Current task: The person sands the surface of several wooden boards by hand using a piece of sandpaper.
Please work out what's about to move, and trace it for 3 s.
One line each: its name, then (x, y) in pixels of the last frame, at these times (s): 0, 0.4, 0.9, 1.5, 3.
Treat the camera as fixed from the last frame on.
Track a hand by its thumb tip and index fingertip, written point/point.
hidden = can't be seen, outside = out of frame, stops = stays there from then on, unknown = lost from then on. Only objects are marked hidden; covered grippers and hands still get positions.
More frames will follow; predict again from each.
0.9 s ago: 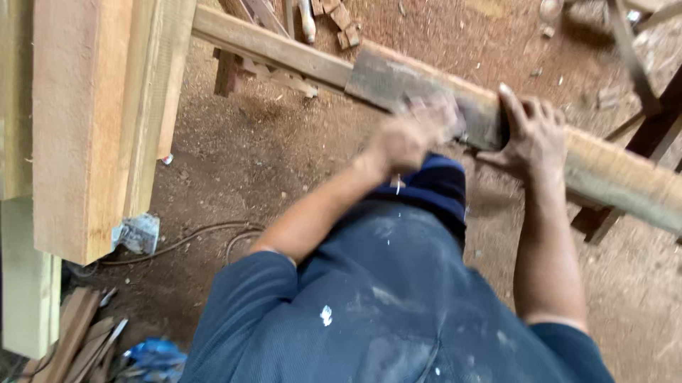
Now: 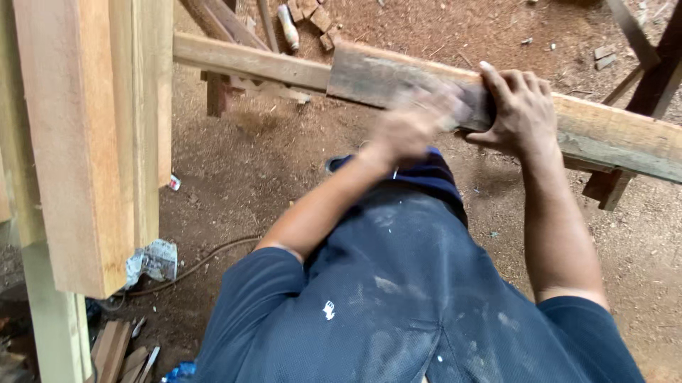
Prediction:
folded piece of sandpaper: (442, 106) (466, 117) (460, 121) (423, 95) (415, 90)
left hand: (437, 119)/(461, 98) (451, 134)/(474, 114) (445, 132)/(467, 118) (410, 101)/(423, 91) (423, 98)/(441, 81)
right hand: (462, 141)/(488, 64) (459, 145)/(494, 62) (460, 147)/(507, 54) (459, 145)/(499, 58) (464, 145)/(495, 63)

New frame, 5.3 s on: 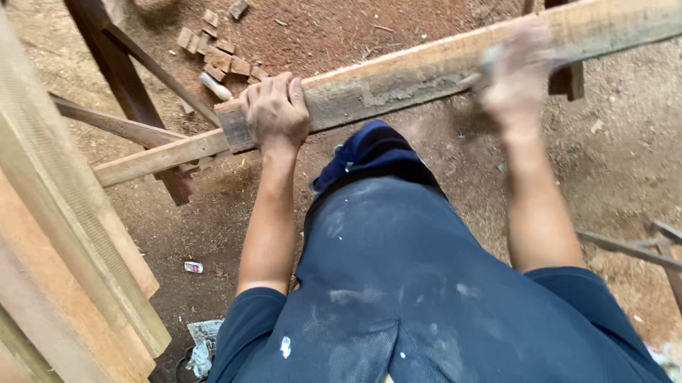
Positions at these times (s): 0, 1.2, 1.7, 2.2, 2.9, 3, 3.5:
folded piece of sandpaper: (514, 62) (574, 42) (523, 42) (668, 16) (457, 88) (604, 74) (471, 39)
left hand: (295, 78)/(291, 76) (296, 88)/(287, 83) (354, 129)/(330, 76) (363, 132)/(333, 86) (388, 125)/(369, 73) (383, 135)/(366, 81) (382, 118)/(336, 80)
right hand: (456, 70)/(503, 21) (501, 42)/outside (482, 61)/(505, 26) (611, 21)/outside (411, 123)/(435, 67) (542, 84)/(612, 14) (425, 89)/(435, 31)

